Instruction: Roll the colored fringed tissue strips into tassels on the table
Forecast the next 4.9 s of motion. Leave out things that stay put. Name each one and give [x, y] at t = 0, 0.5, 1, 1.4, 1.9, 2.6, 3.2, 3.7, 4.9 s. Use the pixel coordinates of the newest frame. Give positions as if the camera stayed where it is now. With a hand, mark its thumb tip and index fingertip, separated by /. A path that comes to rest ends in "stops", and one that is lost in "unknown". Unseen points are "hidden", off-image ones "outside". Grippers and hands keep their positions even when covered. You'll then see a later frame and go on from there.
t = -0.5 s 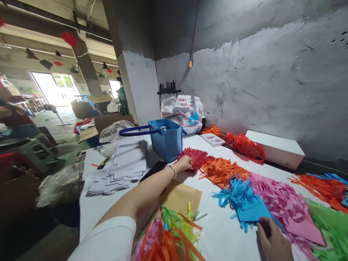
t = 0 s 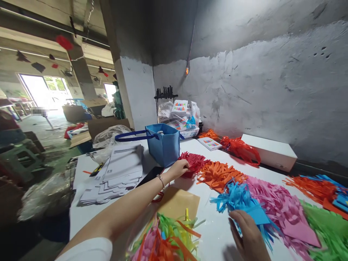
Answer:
red fringed tissue strip: [190, 165] [201, 190] [202, 198] [202, 199] [205, 205] [207, 209] [194, 197] [130, 181] outside
red fringed tissue strip: hidden hidden hidden hidden hidden hidden [225, 195] [219, 151] hidden
left hand: [192, 169]/[192, 166] [193, 193]/[193, 199] [194, 202]/[196, 208] [194, 202]/[195, 208] [196, 207]/[198, 207] unknown
right hand: [233, 221]/[230, 215] [207, 200]/[205, 200] [208, 209]/[203, 208] [207, 213]/[202, 217] [213, 213]/[215, 221] [216, 211]/[216, 221] [234, 192]/[235, 202] [223, 145]/[224, 145] outside

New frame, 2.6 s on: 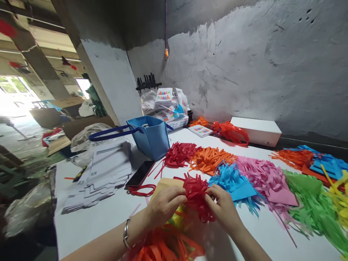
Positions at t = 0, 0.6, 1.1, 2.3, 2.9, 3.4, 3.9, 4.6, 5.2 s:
red fringed tissue strip: [197, 194] [182, 186] [110, 182] outside outside outside outside hidden hidden
red fringed tissue strip: hidden [214, 178] [207, 137] hidden hidden hidden hidden hidden hidden
red fringed tissue strip: hidden hidden hidden hidden hidden [222, 168] [169, 160] hidden hidden
right hand: [206, 195]/[206, 204] [222, 174]/[224, 183] [210, 131]/[212, 131] outside outside [230, 139]/[230, 139] [169, 168]/[172, 166] unknown

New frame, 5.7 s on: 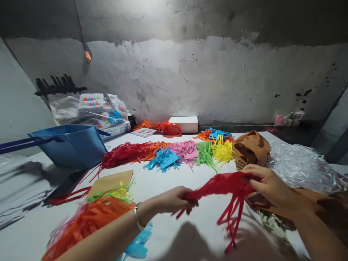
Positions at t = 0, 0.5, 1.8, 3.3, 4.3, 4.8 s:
red fringed tissue strip: [223, 185] [195, 228] [199, 237] [197, 228] [197, 224] [195, 225]
left hand: [194, 211]/[196, 212] [164, 257]/[183, 227] [186, 251]/[192, 257] [185, 220]/[185, 228] [185, 218]/[182, 229] [190, 224]/[189, 219]
right hand: [242, 182]/[237, 182] [213, 250]/[198, 242] [216, 255]/[205, 254] [212, 243]/[202, 231] [211, 218]/[213, 230] [204, 224]/[198, 231]

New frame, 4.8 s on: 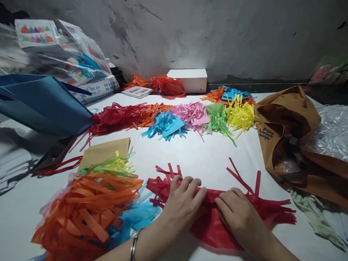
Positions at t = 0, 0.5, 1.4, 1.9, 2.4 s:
red fringed tissue strip: [211, 201] [214, 206] [209, 201] [213, 199] [217, 198]
left hand: [203, 198]/[202, 193] [205, 210]/[203, 209] [201, 203]/[203, 205] [199, 197]/[200, 203] [211, 200]/[211, 209]
right hand: [223, 204]/[215, 208] [236, 217]/[221, 210] [216, 201]/[213, 211] [229, 195]/[224, 202] [227, 201]/[220, 209]

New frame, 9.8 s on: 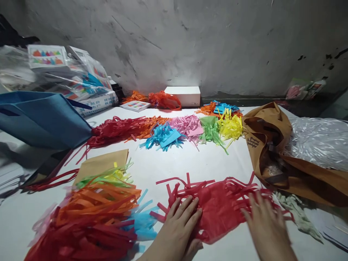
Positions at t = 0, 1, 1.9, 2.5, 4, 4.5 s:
red fringed tissue strip: [217, 210] [206, 227] [202, 227] [202, 231] [207, 237] [198, 238]
left hand: [194, 240]/[205, 212] [185, 242]/[194, 241] [182, 228]/[195, 213] [184, 229]/[189, 236] [187, 232]/[190, 237] [196, 237]/[196, 242]

